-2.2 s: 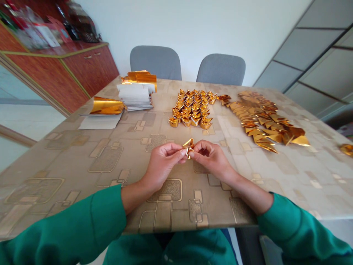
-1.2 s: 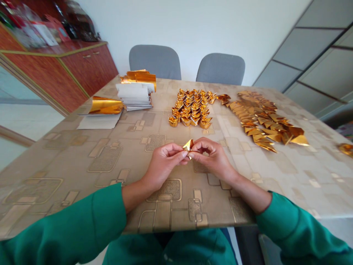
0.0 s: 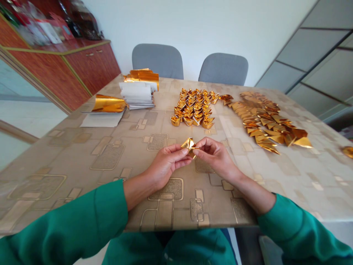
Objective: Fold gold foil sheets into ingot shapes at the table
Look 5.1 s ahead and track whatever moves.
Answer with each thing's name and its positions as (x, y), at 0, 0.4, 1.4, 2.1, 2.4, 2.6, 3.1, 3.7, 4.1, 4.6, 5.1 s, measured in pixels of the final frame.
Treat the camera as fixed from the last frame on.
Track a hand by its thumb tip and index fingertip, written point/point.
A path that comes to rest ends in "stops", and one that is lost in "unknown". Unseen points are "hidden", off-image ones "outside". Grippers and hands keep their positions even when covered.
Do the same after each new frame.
folded gold foil ingot: (189, 146) (190, 146) (188, 144) (188, 146) (188, 147) (189, 147) (193, 151) (193, 147) (195, 149) (197, 157) (195, 158)
left hand: (191, 150)/(190, 150) (190, 149)/(187, 150) (189, 149)/(181, 151) (189, 148)/(185, 149) (190, 149)/(186, 150) (191, 150)/(185, 150) (193, 150)/(190, 154) (192, 149)/(187, 150) (193, 151)/(188, 152) (196, 157)/(193, 159) (194, 158)/(196, 161)
right hand: (194, 151)/(198, 150) (194, 152)/(198, 147) (195, 148)/(196, 158) (194, 149)/(196, 157) (196, 147)/(202, 156) (194, 149)/(198, 154) (195, 149)/(201, 155) (196, 148)/(201, 152) (200, 147)/(197, 153) (199, 150)/(200, 160) (206, 152)/(199, 158)

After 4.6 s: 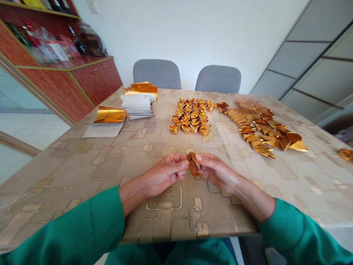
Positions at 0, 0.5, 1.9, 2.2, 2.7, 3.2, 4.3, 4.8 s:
folded gold foil ingot: (194, 164) (191, 165) (190, 164) (187, 166) (188, 165) (191, 162) (191, 163) (188, 165)
left hand: (192, 164)/(190, 166) (190, 165)/(193, 167) (190, 165)/(186, 160) (190, 165)/(184, 162) (190, 163)/(184, 160) (191, 162)/(185, 159) stops
right hand: (195, 157)/(197, 167) (202, 158)/(195, 165) (194, 158)/(201, 166) (191, 161)/(196, 167) (192, 160)/(201, 169) (192, 165)/(191, 159) (195, 161)/(197, 164) (192, 160)/(196, 169)

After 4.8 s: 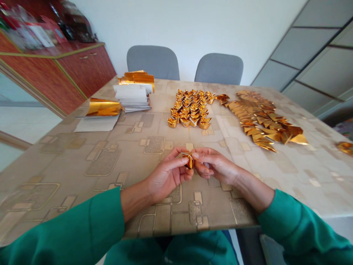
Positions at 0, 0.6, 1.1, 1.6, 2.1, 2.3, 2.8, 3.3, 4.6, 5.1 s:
folded gold foil ingot: (188, 160) (191, 156) (195, 161) (195, 159) (190, 149) (210, 135) (218, 110) (212, 101) hidden hidden
left hand: (191, 161)/(188, 154) (193, 158)/(192, 149) (198, 166)/(188, 158) (197, 165)/(188, 158) (190, 155)/(182, 148) (186, 159)/(183, 150) (166, 146)/(164, 142) (165, 146)/(164, 143) (107, 128)/(105, 122) unknown
right hand: (192, 155)/(196, 164) (195, 158)/(194, 159) (197, 162)/(194, 160) (194, 159)/(193, 159) (188, 158)/(191, 150) (209, 141)/(210, 136) (219, 113)/(219, 109) (212, 106)/(214, 101) (190, 150)/(190, 149) (192, 149)/(192, 148)

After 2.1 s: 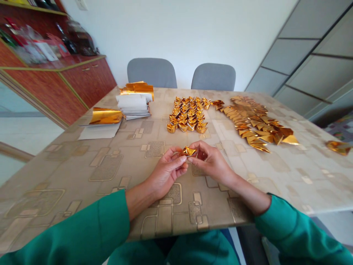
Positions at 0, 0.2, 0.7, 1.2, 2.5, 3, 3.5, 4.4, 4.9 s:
folded gold foil ingot: (189, 152) (206, 138) (214, 115) (208, 107) hidden hidden hidden hidden hidden
gold foil sheet with white back: (106, 116) (106, 116) (106, 116) (106, 116) (106, 116) (105, 121) (105, 127) (109, 124) (107, 124)
left hand: (188, 157)/(181, 152) (185, 162)/(182, 153) (166, 150)/(164, 146) (165, 150)/(165, 147) (110, 135)/(108, 130) unknown
right hand: (187, 160)/(189, 153) (206, 144)/(207, 139) (215, 118)/(215, 115) (209, 112)/(210, 106) (188, 152)/(189, 152) (190, 152)/(191, 152) (189, 153)/(189, 152) stops

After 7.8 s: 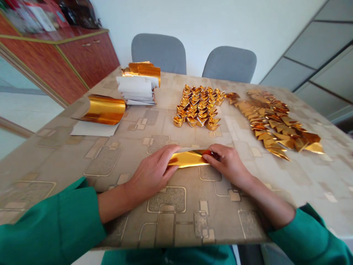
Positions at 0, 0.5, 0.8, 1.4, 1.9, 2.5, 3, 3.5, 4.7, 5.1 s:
gold foil sheet with white back: (189, 158) (188, 155) (188, 154) (189, 153) (189, 153) (191, 153) (192, 154) (193, 153) (188, 152) (196, 158)
left hand: (176, 164)/(181, 151) (189, 194)/(193, 166) (188, 194)/(192, 163) (188, 192)/(192, 163) (188, 193)/(190, 163) (187, 190)/(190, 163) (171, 186)/(178, 163) (182, 173)/(187, 162) (184, 159)/(183, 162) (180, 174)/(180, 172)
right hand: (205, 155)/(207, 161) (204, 153)/(205, 157) (203, 152)/(205, 155) (204, 149)/(205, 154) (205, 150)/(203, 151) (192, 175)/(194, 166) (210, 176)/(206, 165) (208, 174)/(207, 167) (190, 161)/(192, 161) (202, 168)/(200, 172)

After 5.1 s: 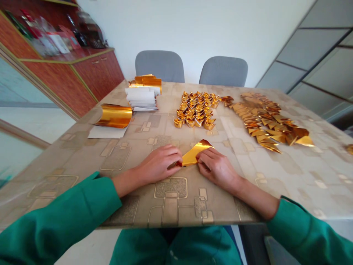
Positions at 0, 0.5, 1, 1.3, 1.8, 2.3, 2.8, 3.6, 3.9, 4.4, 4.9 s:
gold foil sheet with white back: (195, 153) (191, 154) (190, 154) (193, 152) (196, 153) (196, 154) (197, 152) (198, 151) (204, 156) (190, 169) (192, 164)
left hand: (181, 166)/(181, 166) (178, 162)/(176, 163) (174, 161)/(172, 162) (182, 165)/(187, 160) (182, 173)/(190, 166) (171, 169)/(180, 165) (186, 170)/(193, 164) (186, 163)/(190, 163) (182, 152)/(186, 154) (186, 154)/(187, 156) (181, 158)/(186, 157)
right hand: (200, 161)/(199, 165) (194, 159)/(198, 164) (195, 160)/(198, 163) (195, 160)/(197, 163) (198, 165)/(200, 169) (201, 169)/(200, 171) (201, 168)/(200, 171) (203, 166)/(199, 164) (211, 161)/(205, 155) (203, 182)/(198, 184) (197, 179)/(194, 178)

